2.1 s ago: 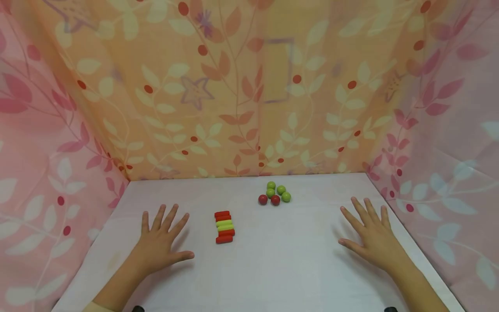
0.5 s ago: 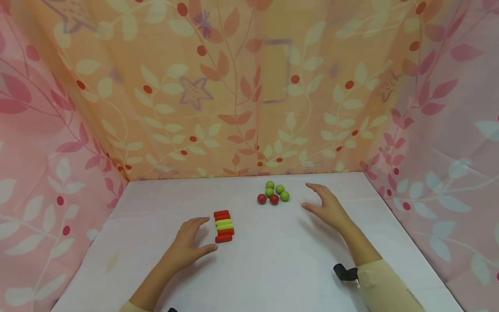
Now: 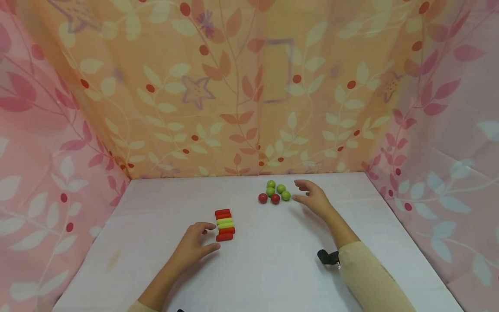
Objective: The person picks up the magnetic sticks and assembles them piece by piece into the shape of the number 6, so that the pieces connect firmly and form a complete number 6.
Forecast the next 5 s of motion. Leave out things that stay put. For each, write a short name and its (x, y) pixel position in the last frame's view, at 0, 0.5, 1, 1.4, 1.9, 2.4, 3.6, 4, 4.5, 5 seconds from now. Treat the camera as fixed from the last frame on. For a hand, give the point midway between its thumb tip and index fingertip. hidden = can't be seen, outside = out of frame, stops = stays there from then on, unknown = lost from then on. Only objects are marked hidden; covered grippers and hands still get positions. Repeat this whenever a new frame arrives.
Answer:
red magnetic stick: (225, 237) (225, 237) (225, 237) (224, 238) (223, 238) (227, 232) (272, 219) (277, 221) (280, 223) (281, 224)
green magnetic ball: (286, 196) (286, 196) (286, 196) (285, 195) (286, 196) (290, 202) (293, 221) stops
left hand: (216, 238) (217, 241) (218, 242) (218, 242) (217, 241) (221, 236) (267, 221) (273, 223) stops
right hand: (294, 189) (288, 193) (287, 195) (286, 196) (287, 197) (291, 204) (293, 222) (292, 224) (292, 224) (287, 224)

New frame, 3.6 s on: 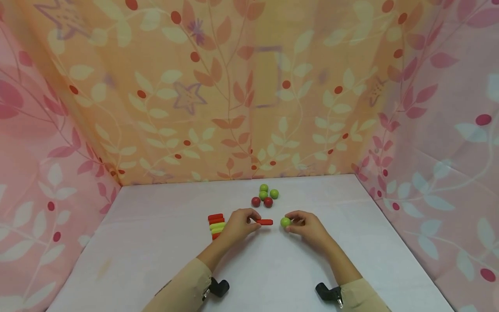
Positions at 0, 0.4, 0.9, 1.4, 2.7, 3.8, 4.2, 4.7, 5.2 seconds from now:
red magnetic stick: (264, 222) (270, 224) (272, 226) stops
red magnetic ball: (256, 201) (256, 201) (256, 201) (256, 201) (256, 201) (256, 201) (255, 201) (250, 205) (254, 219)
left hand: (260, 224) (266, 226) (268, 228) (269, 228) (257, 206) (255, 203) (254, 203) (250, 207) (254, 220)
right hand: (286, 225) (285, 226) (285, 227) (280, 227) (276, 228) stops

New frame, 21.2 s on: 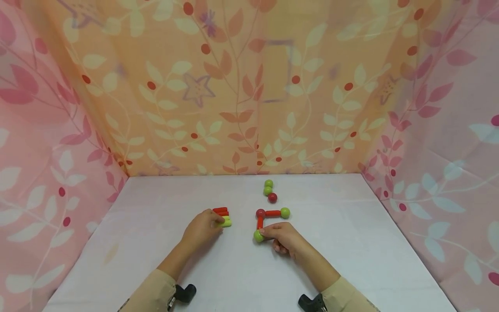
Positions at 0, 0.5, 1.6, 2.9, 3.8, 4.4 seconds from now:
yellow-green magnetic stick: (225, 224) (225, 223) (226, 225) (232, 235) (244, 244) (251, 244)
left hand: (221, 228) (221, 228) (222, 230) (229, 242) (243, 252) (250, 252)

